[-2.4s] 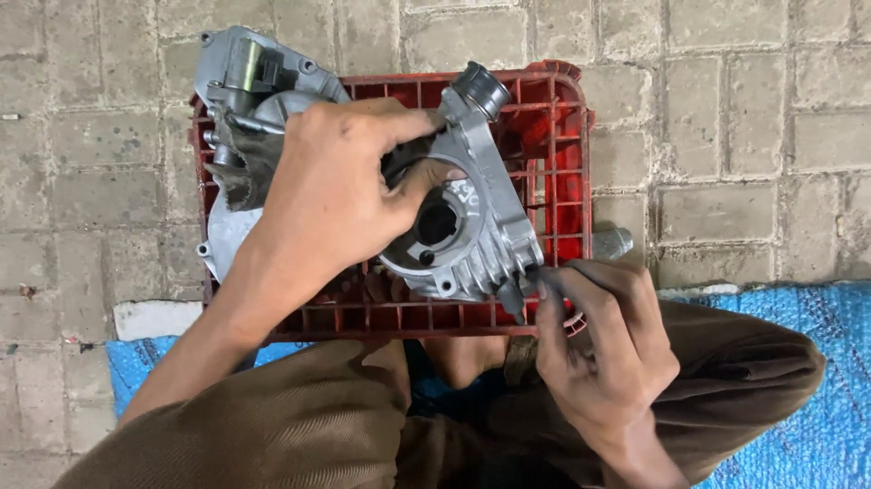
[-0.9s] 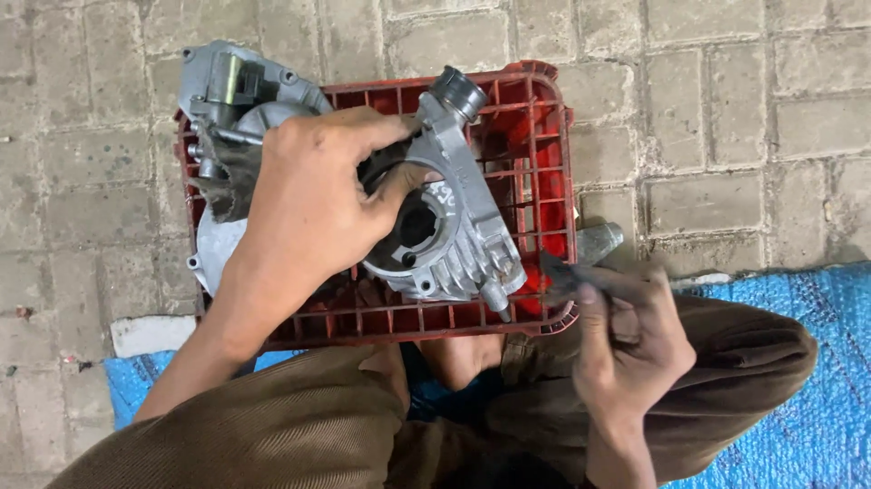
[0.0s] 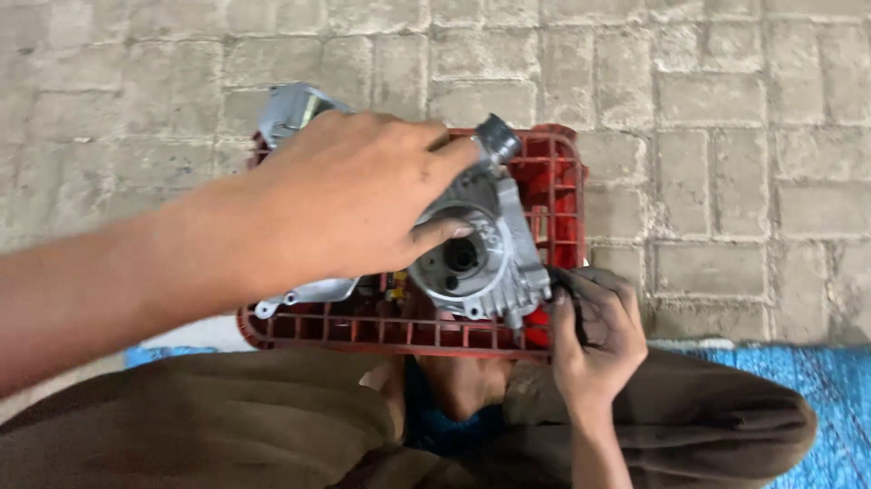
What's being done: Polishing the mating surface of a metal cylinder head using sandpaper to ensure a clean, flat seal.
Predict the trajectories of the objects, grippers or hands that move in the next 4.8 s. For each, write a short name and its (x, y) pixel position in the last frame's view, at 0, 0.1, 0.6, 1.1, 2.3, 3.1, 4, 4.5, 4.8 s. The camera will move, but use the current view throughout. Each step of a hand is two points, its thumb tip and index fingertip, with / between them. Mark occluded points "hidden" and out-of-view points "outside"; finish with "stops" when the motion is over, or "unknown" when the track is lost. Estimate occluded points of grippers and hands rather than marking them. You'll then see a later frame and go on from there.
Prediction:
silver metal cylinder head: (476, 242) (475, 233) (476, 236) (471, 221) (465, 234) stops
dark folded sandpaper piece: (562, 283) (567, 273) (578, 255) hidden (575, 248) (630, 265) (552, 257) stops
dark sandpaper piece: hidden hidden hidden hidden hidden (592, 231) (500, 196) (501, 179) (489, 191)
left hand: (451, 220)/(452, 145) (446, 207)/(439, 161) (449, 357)/(487, 293) (520, 364)/(588, 287) (568, 256)/(585, 230) (590, 253)/(595, 255) (489, 224)/(498, 211) (502, 206)/(486, 202) (501, 221)/(496, 173)
right hand: (560, 298)/(567, 280) (556, 299)/(570, 271) (568, 286)/(560, 243) (575, 297)/(576, 266) (571, 276)/(573, 254) (591, 281)/(655, 267) (539, 273)/(557, 251) stops

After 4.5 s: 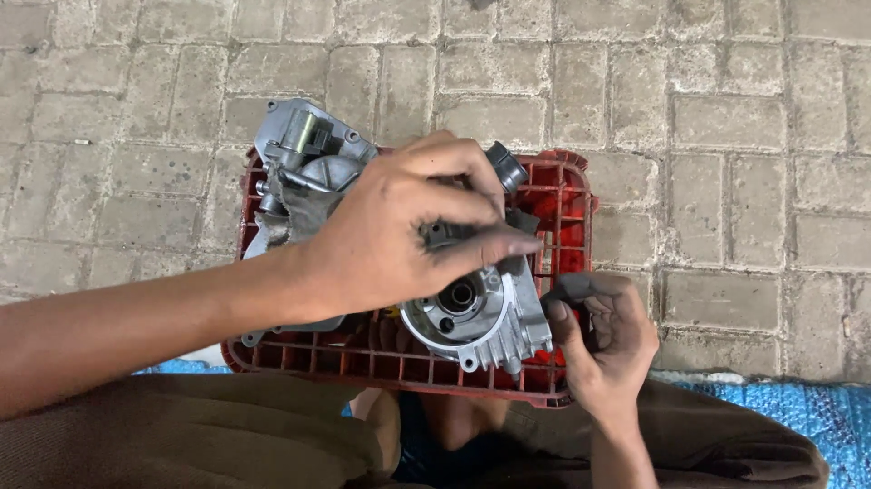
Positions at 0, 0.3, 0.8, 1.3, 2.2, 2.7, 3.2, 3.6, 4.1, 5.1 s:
dark folded sandpaper piece: (565, 291) (564, 295) (561, 296) (557, 297) hidden hidden hidden (600, 277) (643, 251) (578, 275)
dark sandpaper piece: (517, 224) (504, 233) (483, 203) (482, 202) (523, 227) (529, 229) (526, 207) (540, 231) hidden hidden
left hand: (518, 253)/(500, 247) (516, 266)/(512, 216) (510, 221)/(497, 216) (505, 224)/(495, 215) (535, 251)/(536, 235) (548, 247)/(549, 231) (549, 235)/(551, 219) (604, 260)/(615, 263) (584, 319)/(593, 259) (466, 406)/(578, 299)
right hand: (553, 309)/(573, 285) (555, 314)/(574, 289) (552, 314)/(569, 292) (551, 314)/(563, 294) (722, 377)/(736, 381) unknown

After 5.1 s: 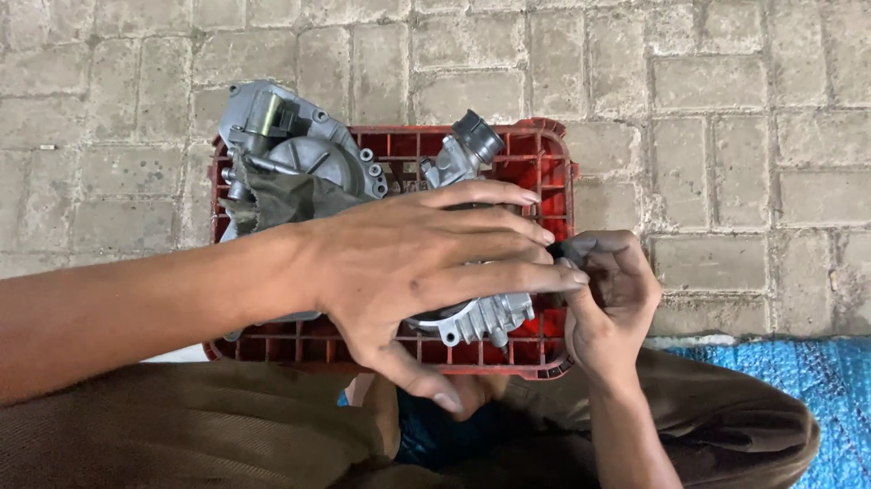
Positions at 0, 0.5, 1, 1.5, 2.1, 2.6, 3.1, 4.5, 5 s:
dark folded sandpaper piece: (566, 254) (562, 257) (593, 317) (526, 350) (519, 346) (525, 349) (548, 353) (538, 349) (539, 341)
left hand: (454, 398)/(561, 281) (449, 375)/(564, 281) (456, 381)/(569, 290) (485, 389)/(573, 282) (470, 381)/(573, 272) (473, 379)/(565, 268) (473, 379)/(568, 270) (468, 372)/(578, 273) (470, 376)/(569, 273)
right hand: (562, 270)/(579, 249) (567, 270)/(566, 255) (597, 314)/(622, 314) (526, 365)/(531, 347) (525, 359)/(526, 342) (529, 365)/(532, 348) (552, 364)/(559, 352) (535, 361)/(543, 347) (532, 350)/(542, 338)

